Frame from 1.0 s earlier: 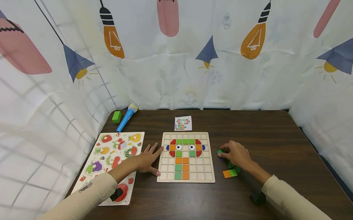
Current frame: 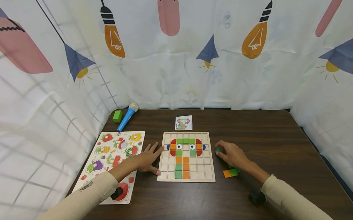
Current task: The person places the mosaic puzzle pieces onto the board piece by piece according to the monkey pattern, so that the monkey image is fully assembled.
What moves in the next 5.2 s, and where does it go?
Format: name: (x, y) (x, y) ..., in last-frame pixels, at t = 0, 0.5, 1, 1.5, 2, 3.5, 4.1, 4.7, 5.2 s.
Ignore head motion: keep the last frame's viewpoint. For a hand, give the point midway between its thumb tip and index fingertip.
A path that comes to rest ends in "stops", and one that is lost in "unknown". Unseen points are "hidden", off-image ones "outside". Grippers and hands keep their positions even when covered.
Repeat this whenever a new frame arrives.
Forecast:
green quarter-circle tile: (218, 150) (200, 161) (193, 167) stops
light green square tile: (234, 173) (234, 173) (234, 173) (234, 173) (234, 173) (234, 173) (234, 173) (235, 171) (222, 164)
right hand: (211, 152) (193, 164) (187, 168) (189, 170) (194, 164) (228, 171) (229, 176) (229, 175) (214, 168)

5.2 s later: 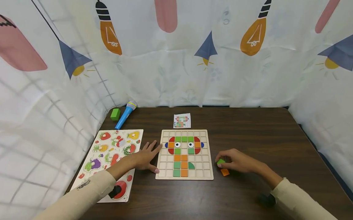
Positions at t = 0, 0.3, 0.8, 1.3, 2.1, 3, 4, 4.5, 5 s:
light green square tile: (221, 163) (203, 161) (182, 164) (175, 163) (170, 165) stops
right hand: (212, 167) (194, 165) (175, 168) (168, 165) (164, 168) (196, 155) (223, 163) (222, 164) (220, 164)

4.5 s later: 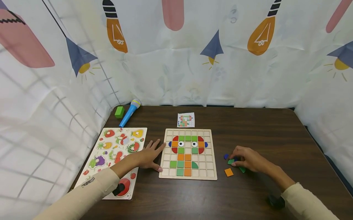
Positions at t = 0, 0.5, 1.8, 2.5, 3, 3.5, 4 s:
green quarter-circle tile: (231, 162) (229, 160) (173, 156) stops
right hand: (226, 165) (224, 164) (167, 157) (169, 159) (178, 154) (208, 162) (223, 177)

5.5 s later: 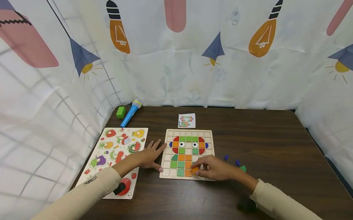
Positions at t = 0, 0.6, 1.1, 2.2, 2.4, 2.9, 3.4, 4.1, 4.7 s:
orange square tile: (195, 170) (177, 170) (175, 171) stops
right hand: (188, 173) (169, 174) (167, 175) (168, 175) (168, 175) (178, 167) (219, 165) (239, 171) (238, 171)

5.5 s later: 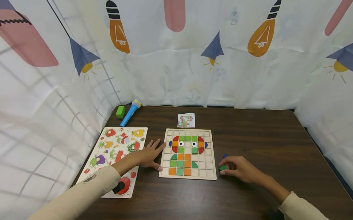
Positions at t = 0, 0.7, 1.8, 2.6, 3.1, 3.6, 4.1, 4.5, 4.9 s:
green quarter-circle tile: (223, 168) (176, 170) (165, 170) stops
right hand: (216, 172) (170, 174) (160, 174) (161, 173) (166, 169) (200, 155) (218, 157) (218, 158) (222, 160)

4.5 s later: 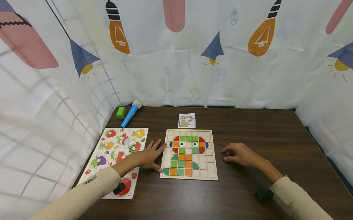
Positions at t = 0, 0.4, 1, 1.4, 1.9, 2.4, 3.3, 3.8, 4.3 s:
small blue semicircle tile: hidden (227, 158) (228, 159) (222, 158) (194, 159) (172, 161) (167, 161) stops
right hand: (219, 158) (223, 160) (224, 161) (215, 160) (186, 164) (164, 165) (159, 167) (163, 166) (162, 166)

